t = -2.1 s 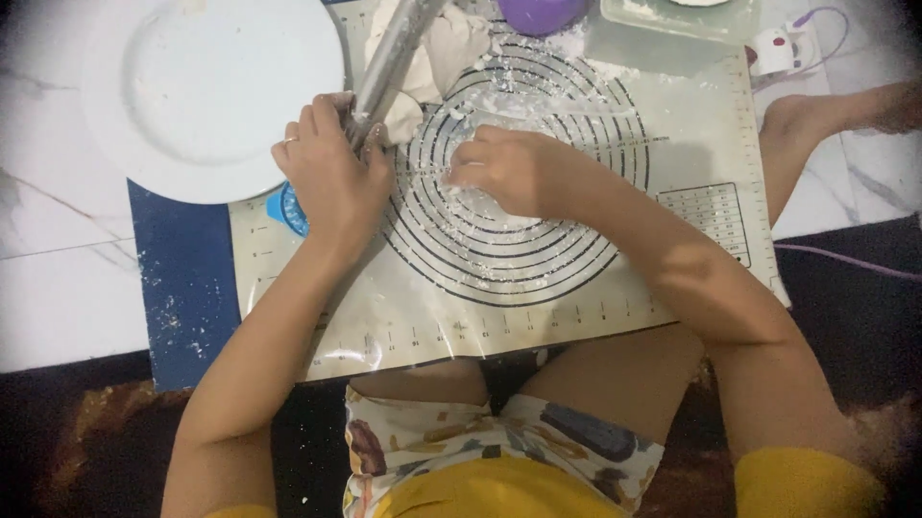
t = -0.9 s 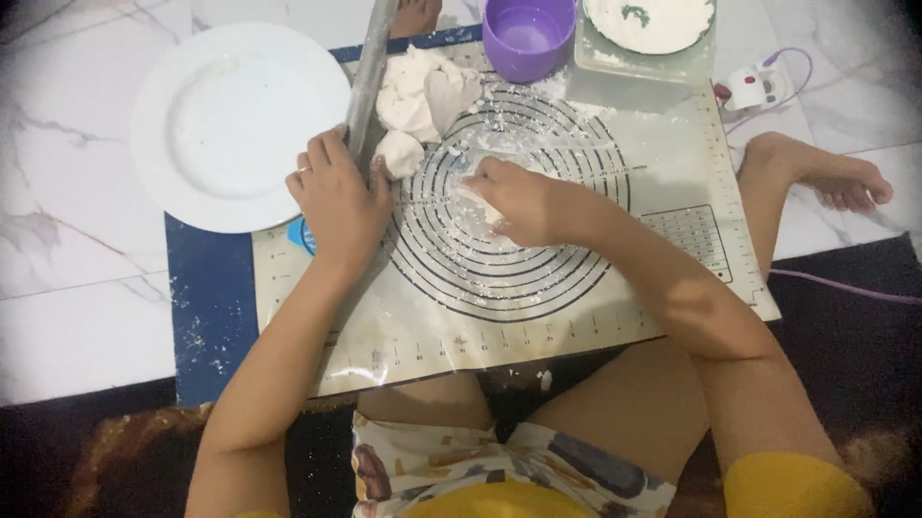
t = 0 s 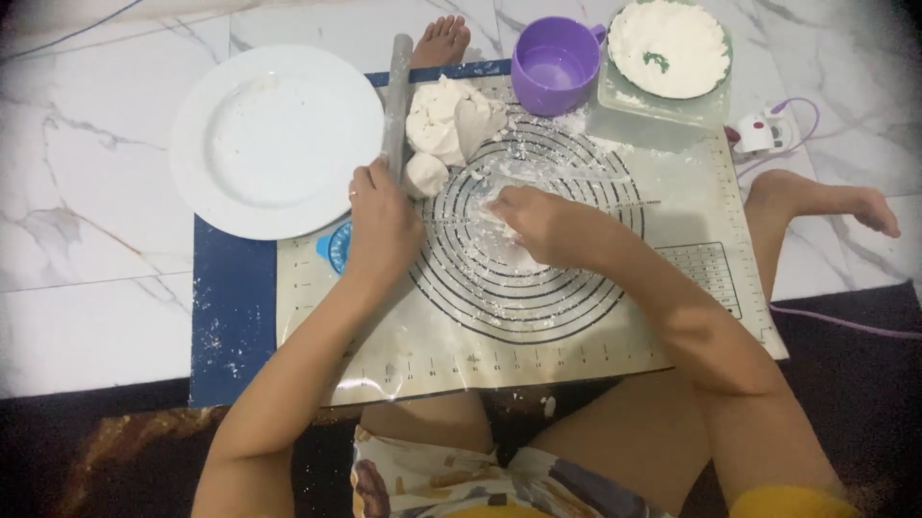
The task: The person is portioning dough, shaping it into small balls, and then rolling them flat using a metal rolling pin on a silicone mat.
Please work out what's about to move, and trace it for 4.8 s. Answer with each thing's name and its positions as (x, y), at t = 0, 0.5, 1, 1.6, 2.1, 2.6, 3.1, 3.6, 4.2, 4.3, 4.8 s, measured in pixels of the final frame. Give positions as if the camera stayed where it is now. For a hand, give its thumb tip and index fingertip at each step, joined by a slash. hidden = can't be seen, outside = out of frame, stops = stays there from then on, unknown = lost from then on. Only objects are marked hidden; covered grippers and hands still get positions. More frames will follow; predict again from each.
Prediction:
small white dough ball: (498, 220) (503, 215) (491, 232) (480, 256) (473, 253) (485, 252) (482, 180) (495, 178) (492, 201) (482, 217) (474, 215)
left hand: (400, 200)/(385, 163) (488, 234)/(476, 201) (462, 218)/(463, 179) (435, 203)/(432, 174) (426, 196)/(415, 170) (427, 195)/(409, 171) (430, 201)/(413, 174) (485, 237)/(472, 196) (486, 244)/(454, 192) (486, 247)/(460, 197) (468, 229)/(460, 196)
right hand: (514, 235)/(497, 211) (515, 241)/(498, 205) (502, 243)/(487, 221) (483, 261)/(472, 252) (473, 262)/(467, 253) (485, 265)/(477, 253) (474, 193)/(477, 169) (487, 188)/(492, 165) (493, 216)/(484, 193) (485, 235)/(475, 204) (475, 213)/(470, 214)

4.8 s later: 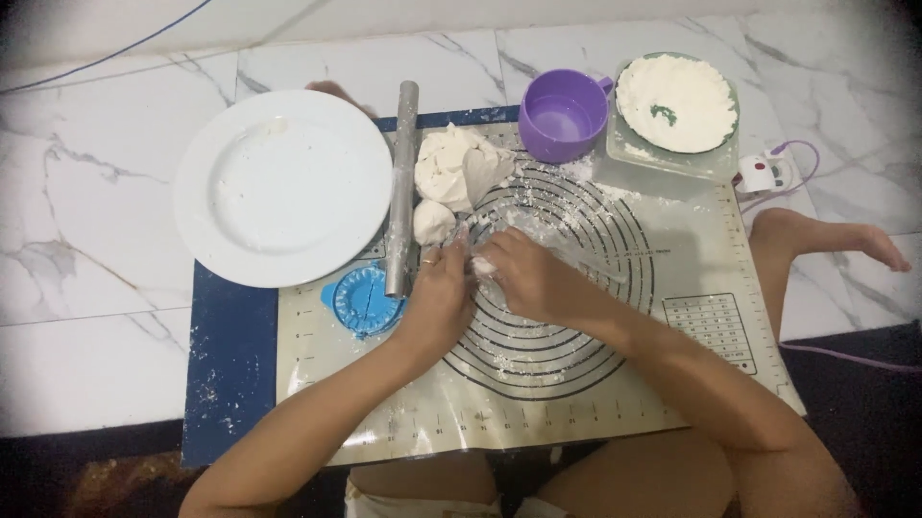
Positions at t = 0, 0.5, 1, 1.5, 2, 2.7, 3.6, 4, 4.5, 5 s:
small white dough ball: (483, 265) (483, 256) (486, 257) (497, 272) (488, 267) (483, 258) (497, 265) (494, 266) (497, 258) (496, 252)
left hand: (475, 277)/(467, 244) (464, 272)/(465, 233) (479, 280)/(460, 244) (491, 292)/(477, 258) (484, 280)/(476, 263) (474, 263)/(473, 259) (486, 284)/(476, 261) (481, 277)/(477, 257) (480, 270)/(479, 262) (473, 267)/(475, 257)
right hand: (484, 265)/(479, 264) (487, 252)/(478, 258) (501, 254)/(482, 252) (514, 285)/(500, 261) (489, 273)/(490, 264) (488, 253)/(484, 259) (511, 272)/(505, 258) (489, 274)/(491, 255) (495, 263)/(490, 252) (497, 260)/(492, 242)

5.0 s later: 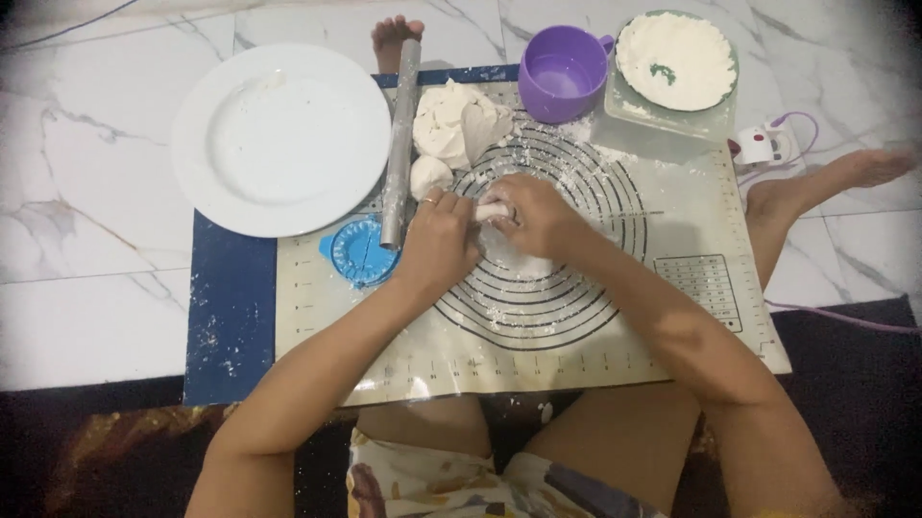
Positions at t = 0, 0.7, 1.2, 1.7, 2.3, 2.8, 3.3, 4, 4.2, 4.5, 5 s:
left hand: (468, 225)/(470, 216) (470, 224)/(471, 212) (481, 239)/(464, 196) (477, 234)/(460, 194) (472, 219)/(453, 193) (478, 237)/(474, 213) (479, 218)/(475, 210) (477, 220)/(474, 212) (479, 231)/(476, 215) (481, 244)/(471, 213) (476, 234)/(472, 213)
right hand: (492, 221)/(487, 203) (510, 235)/(486, 196) (487, 224)/(473, 205) (485, 209)/(472, 207) (490, 243)/(475, 211) (487, 237)/(487, 195) (485, 214)/(483, 202) (489, 216)/(485, 200) (501, 219)/(493, 204) (496, 235)/(489, 209) (480, 228)/(483, 211)

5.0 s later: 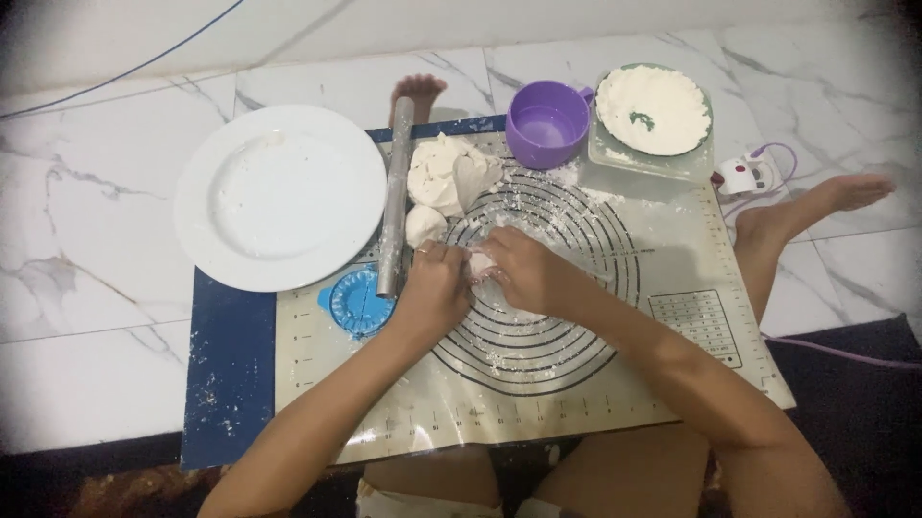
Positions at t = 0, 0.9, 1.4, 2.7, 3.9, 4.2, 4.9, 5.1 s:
small white dough ball: (481, 265) (482, 259) (487, 249) (483, 252) (501, 234) (531, 238) (547, 234) (546, 234)
left hand: (471, 277)/(467, 257) (464, 265)/(464, 260) (472, 265)/(461, 256) (472, 280)/(470, 271) (476, 248)/(474, 227) (462, 239)/(461, 222) stops
right hand: (474, 274)/(477, 257) (485, 261)/(479, 254) (493, 265)/(483, 226) (491, 259)/(483, 245) (506, 225)/(490, 224) (515, 210)/(507, 229) (553, 178)/(544, 226) (556, 175)/(546, 225)

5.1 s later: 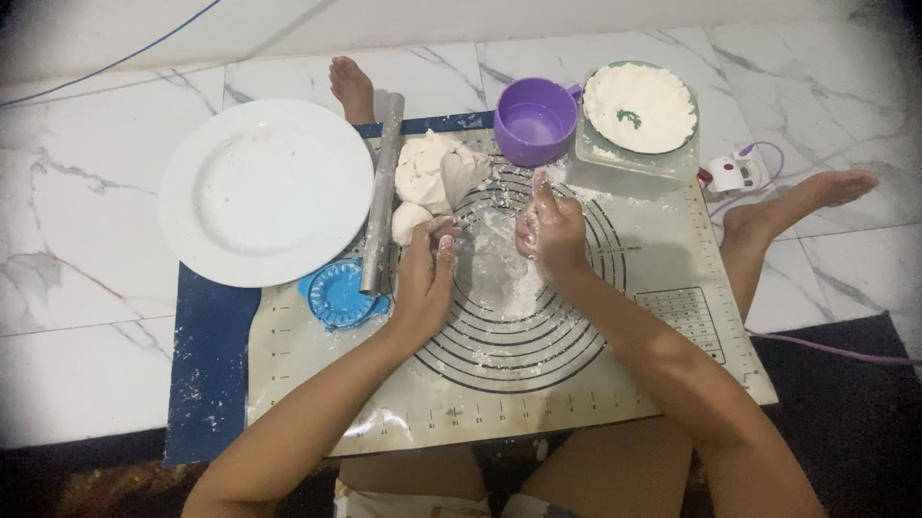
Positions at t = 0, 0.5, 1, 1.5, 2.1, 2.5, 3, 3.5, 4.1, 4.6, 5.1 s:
small white dough ball: (534, 232) (519, 224) (526, 234) (530, 245) (518, 248) (492, 232) (505, 237) (528, 218) (530, 231) (536, 236) (519, 243)
left hand: (444, 240)/(451, 220) (452, 238)/(457, 228) (450, 241)/(453, 225) (449, 241)/(452, 226) (446, 242)/(444, 222) (443, 241)/(443, 221) (448, 243)/(451, 225) (442, 238)/(448, 221) (444, 241)/(446, 217) (400, 223)/(360, 222) (390, 214)/(366, 235)
right hand: (546, 172)/(535, 222) (519, 190)/(504, 206) (529, 172)/(518, 214) (556, 176)/(533, 237) (522, 194)/(509, 241) (501, 204)/(495, 203) (508, 192)/(499, 230) (514, 185)/(507, 214) (526, 188)/(516, 220) (541, 178)/(532, 240) (506, 212)/(521, 260)

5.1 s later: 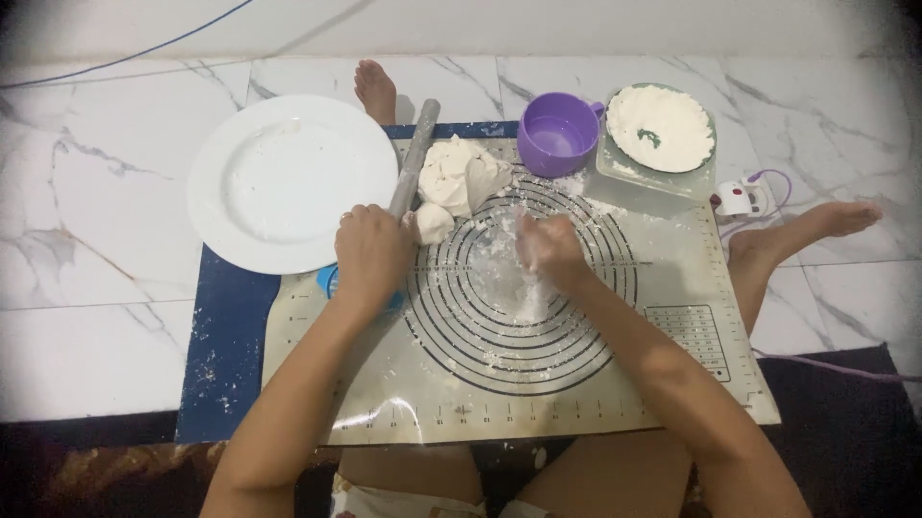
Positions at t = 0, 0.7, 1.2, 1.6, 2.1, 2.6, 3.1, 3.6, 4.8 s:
small white dough ball: (532, 245) (474, 260) stops
metal rolling pin: (405, 189) (214, 101) (162, 81) (132, 95) (137, 93) (140, 88) (395, 108) (500, 201) (496, 256)
left hand: (407, 210)/(381, 230) (229, 138)/(274, 163) (204, 156)/(247, 174) (199, 162)/(243, 176) (203, 163)/(243, 178) (211, 157)/(249, 173) (381, 189)/(375, 204) (448, 243)/(432, 231) (472, 214)/(435, 161)
right hand: (521, 214)/(533, 261) (463, 281)/(455, 241) (293, 152)/(295, 99) (292, 132)/(289, 108) (288, 129)/(291, 120) (392, 154)/(394, 150) (456, 192)/(466, 186) (498, 225)/(512, 178) (500, 247)/(508, 206)

